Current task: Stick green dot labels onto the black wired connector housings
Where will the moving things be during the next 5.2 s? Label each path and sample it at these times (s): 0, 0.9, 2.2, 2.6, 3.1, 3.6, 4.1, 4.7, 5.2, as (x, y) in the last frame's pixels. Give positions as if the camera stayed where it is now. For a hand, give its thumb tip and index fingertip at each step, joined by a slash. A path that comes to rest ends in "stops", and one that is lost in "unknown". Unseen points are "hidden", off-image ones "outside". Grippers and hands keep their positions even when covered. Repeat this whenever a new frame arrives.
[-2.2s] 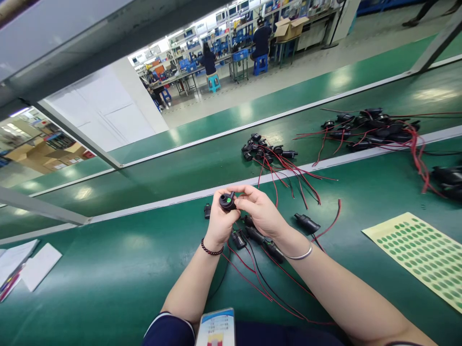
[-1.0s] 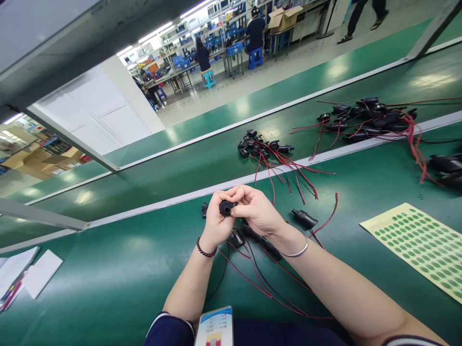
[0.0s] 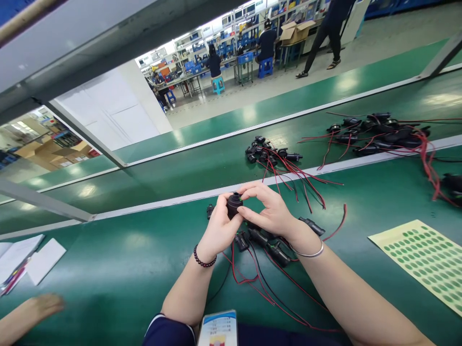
black wired connector housing: (234, 204) (226, 203) (204, 219) stops
black wired connector housing: (253, 224) (253, 224) (249, 215) (233, 211) stops
left hand: (244, 209)/(239, 199) (237, 207)/(228, 193) (246, 229)/(239, 197) (240, 216)/(236, 197) (236, 214)/(235, 200) (235, 214)/(237, 200) (234, 213)/(237, 201) (242, 210)/(236, 201) (236, 211)/(235, 202)
right hand: (239, 206)/(241, 201) (259, 199)/(259, 185) (255, 207)/(254, 210) (249, 205)/(245, 194) (245, 208)/(247, 212) (243, 209)/(249, 213) (245, 209)/(247, 213) (241, 203)/(243, 206) (242, 209)/(245, 209)

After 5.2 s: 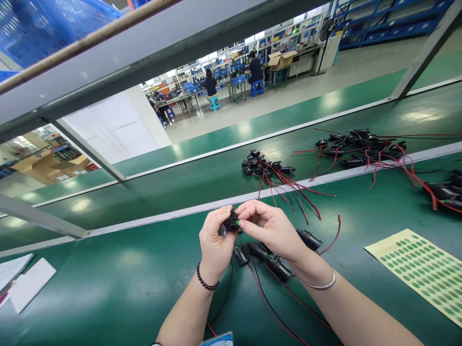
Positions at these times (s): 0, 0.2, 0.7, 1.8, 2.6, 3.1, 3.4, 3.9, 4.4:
left hand: (234, 223)/(232, 215) (229, 223)/(231, 214) (243, 224)/(232, 212) (227, 223)/(228, 213) (242, 226)/(229, 208) (226, 213)/(231, 203) (219, 216)/(229, 204) (223, 218)/(228, 206) (224, 222)/(228, 214)
right hand: (239, 221)/(242, 221) (238, 221)/(240, 224) (240, 217)/(235, 216) (239, 222)/(237, 224) (241, 214)/(240, 214) (240, 217)/(237, 213) (237, 218)/(235, 216) (237, 218)/(236, 220) (237, 223)/(236, 228)

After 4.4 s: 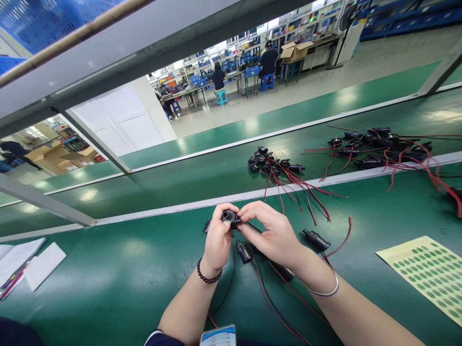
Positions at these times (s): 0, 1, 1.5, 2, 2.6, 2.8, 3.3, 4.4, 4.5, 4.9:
black wired connector housing: (231, 218) (223, 216) (220, 214) (209, 210) (224, 201) (206, 196) (210, 206) (221, 222) stops
black wired connector housing: hidden hidden hidden hidden hidden hidden (270, 241) (270, 234) (265, 233) (251, 223)
left hand: (230, 218)/(235, 210) (222, 213)/(218, 202) unknown
right hand: (244, 220)/(242, 225) (230, 221)/(235, 218) (222, 225)/(226, 212) (220, 240)/(225, 206) (252, 227)/(246, 221) (255, 220)/(248, 209) (268, 207)/(264, 198) (273, 230)/(279, 237) (270, 226)/(276, 233) (265, 218)/(264, 216)

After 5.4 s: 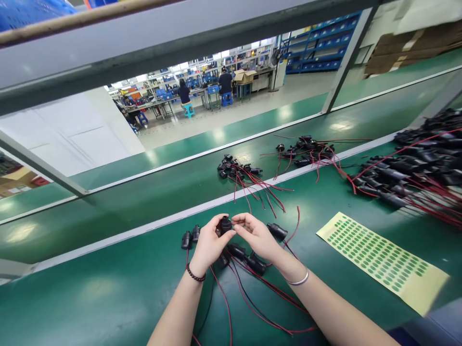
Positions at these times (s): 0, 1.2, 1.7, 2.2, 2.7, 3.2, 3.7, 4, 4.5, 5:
black wired connector housing: (225, 226) (231, 231) (229, 229) (227, 229) (227, 231) (228, 233) (228, 233) (223, 232) (227, 232) (227, 239)
left hand: (233, 230)/(229, 217) (235, 237)/(236, 221) (234, 235)/(231, 215) (230, 234)/(230, 220) (229, 230)/(231, 223) (225, 231)/(234, 231) (228, 233)/(236, 234) (230, 227)/(224, 223) (237, 230)/(224, 224) (235, 231)/(224, 234)
right hand: (233, 225)/(233, 221) (238, 226)/(241, 231) (238, 227)/(235, 227) (239, 233)/(238, 232) (237, 233)/(238, 237) (236, 235)/(239, 242) (236, 235)/(242, 244) (239, 230)/(243, 239) (241, 231)/(244, 238) (239, 238)/(241, 247)

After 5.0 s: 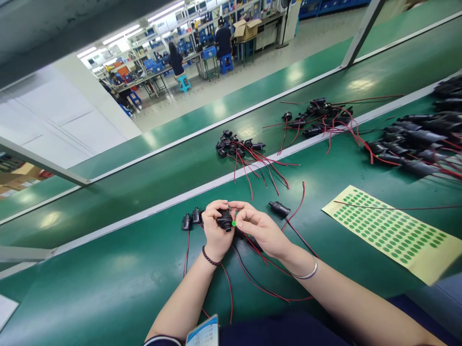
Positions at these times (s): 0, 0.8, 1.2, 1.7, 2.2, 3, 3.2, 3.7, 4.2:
left hand: (233, 212)/(221, 216) (232, 210)/(228, 216) (231, 211)/(229, 216) (230, 213)/(230, 218) (231, 214)/(231, 217) (230, 214)/(231, 216) (231, 214)/(231, 217) (230, 216)/(233, 215) (227, 218)/(233, 220)

